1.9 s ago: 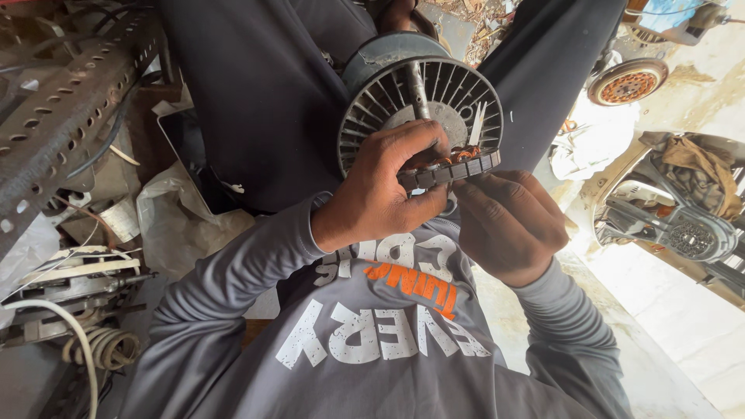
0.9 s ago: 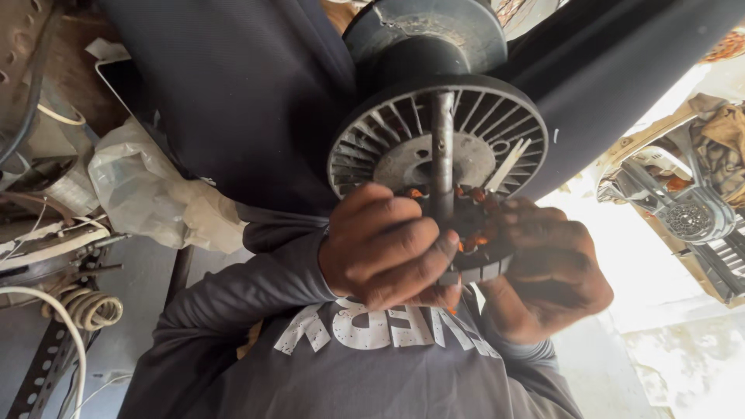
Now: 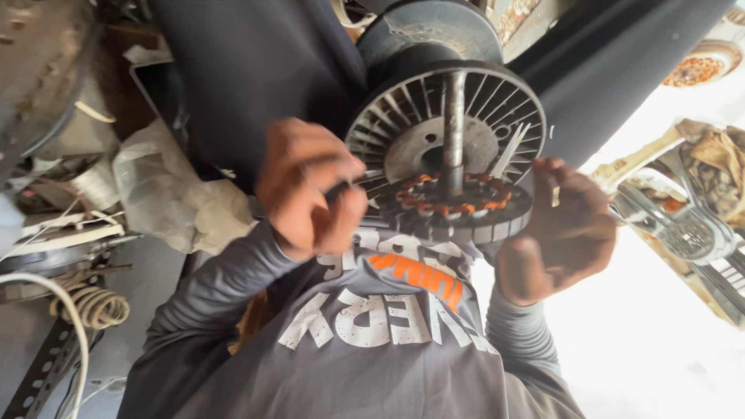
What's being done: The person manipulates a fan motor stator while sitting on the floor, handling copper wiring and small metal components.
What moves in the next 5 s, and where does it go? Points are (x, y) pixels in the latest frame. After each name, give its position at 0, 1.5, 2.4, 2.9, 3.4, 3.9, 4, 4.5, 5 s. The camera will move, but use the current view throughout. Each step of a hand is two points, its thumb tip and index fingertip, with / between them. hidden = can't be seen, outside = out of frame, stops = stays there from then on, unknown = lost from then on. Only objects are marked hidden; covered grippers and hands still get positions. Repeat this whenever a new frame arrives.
left hand: (371, 187)/(366, 159) (380, 226)/(372, 212) (384, 219)/(377, 208) (395, 221)/(388, 212) (381, 203)/(388, 192) (383, 206)/(380, 194) (386, 215)/(386, 202) (404, 231)/(388, 232) (397, 220)/(402, 192)
right hand: (525, 250)/(571, 227) (669, 328)/(654, 315) (615, 303)/(599, 271) (486, 281)/(529, 264) (717, 105)/(731, 80) outside outside outside (742, 231)/outside

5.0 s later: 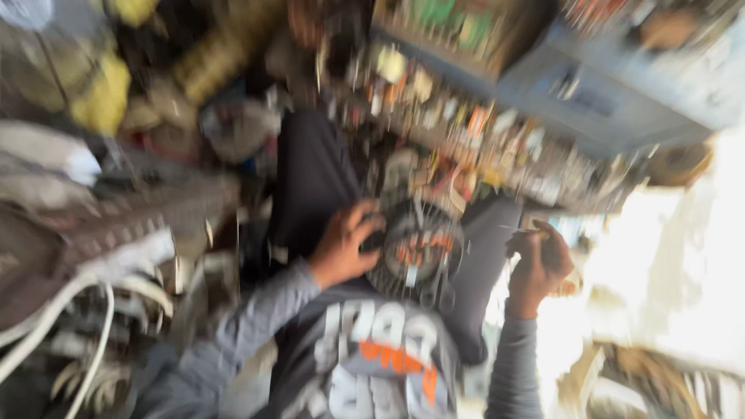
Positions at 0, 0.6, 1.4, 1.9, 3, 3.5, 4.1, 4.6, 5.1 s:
left hand: (377, 248)/(380, 220) (368, 249)/(363, 229) (368, 249)/(362, 235) (368, 247)/(368, 238) (364, 242)/(365, 231) (364, 244)/(366, 235) (359, 242)/(364, 229) (359, 243)/(362, 234) (340, 211)/(344, 205)
right hand: (527, 230)/(535, 219) (391, 268)/(394, 263) (376, 258)/(378, 254) (377, 264)/(378, 259) (370, 279)/(364, 265) (381, 257)/(376, 251) (379, 266)/(374, 261) (381, 256)/(381, 251) (454, 269)/(461, 262)

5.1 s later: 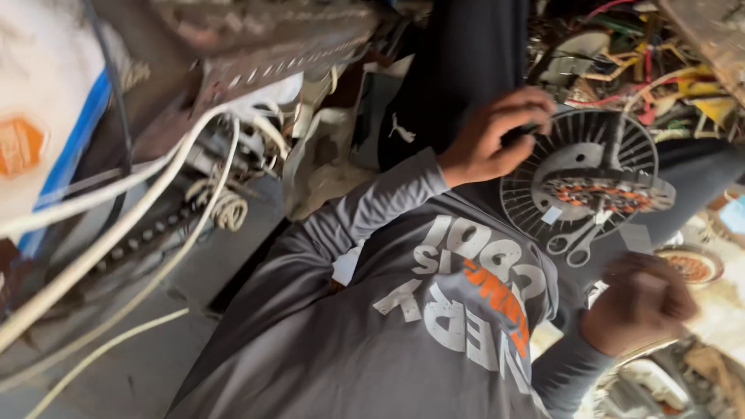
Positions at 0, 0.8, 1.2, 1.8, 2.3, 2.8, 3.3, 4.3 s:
copper-wound fan motor stator with shaft: (605, 190) (605, 190) (605, 190) (605, 190) (605, 190) (605, 190) (600, 210) (588, 218)
small white insulation strip: hidden hidden hidden hidden (470, 185) (542, 204) (626, 227) (604, 227)
left hand: (530, 135)/(541, 129) (404, 160)/(404, 158) (340, 161)/(340, 145) (345, 160)/(342, 150) (465, 191)/(452, 192) (615, 303)/(602, 289) (610, 220)/(625, 187) (582, 232)/(601, 220)
right hand: (649, 261)/(665, 259) outside outside (734, 132)/outside (730, 261)/(729, 276) (607, 289)/(631, 303) (629, 233)/(641, 236) (609, 230)/(622, 229)

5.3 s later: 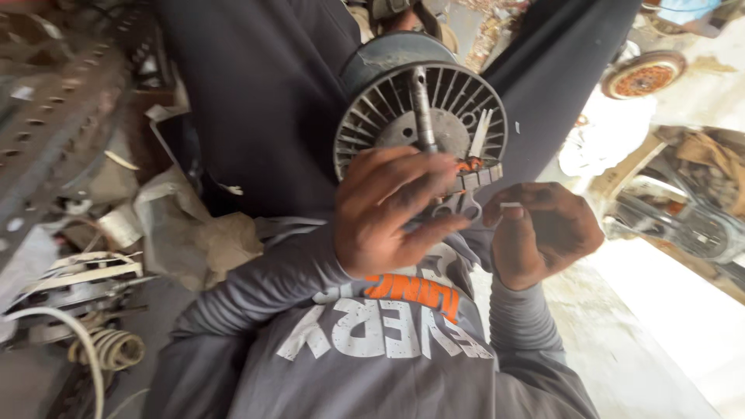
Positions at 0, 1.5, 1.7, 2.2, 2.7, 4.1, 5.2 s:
small white insulation strip: (510, 206) (461, 201) (459, 201) (460, 201) (453, 200) hidden hidden
left hand: (466, 219)/(451, 161) (455, 198)/(459, 135) (454, 199)/(467, 134) (451, 199)/(462, 133) (449, 193)/(460, 133) (435, 199)/(434, 170) (444, 180)/(437, 163)
right hand: (521, 204)/(528, 200) (471, 189)/(476, 196) (472, 192)/(473, 198) (468, 193)/(471, 199) (466, 192)/(468, 190) (459, 192)/(452, 188) (473, 188)/(505, 176)

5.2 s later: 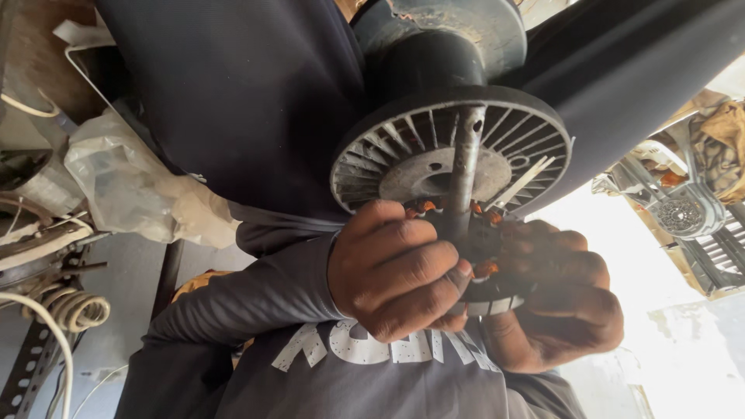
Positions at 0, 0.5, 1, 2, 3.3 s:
copper-wound fan motor stator with shaft: (463, 256) (467, 252) (476, 277) (510, 313) (495, 321)
left hand: (465, 300)/(460, 267) (473, 299)/(475, 292) (458, 321)/(487, 293) (503, 314)/(503, 291) (498, 318)/(513, 300)
right hand: (496, 299)/(539, 297) (483, 304)/(528, 304) (465, 296)/(490, 308) (566, 246)/(591, 237) (526, 332)/(552, 367)

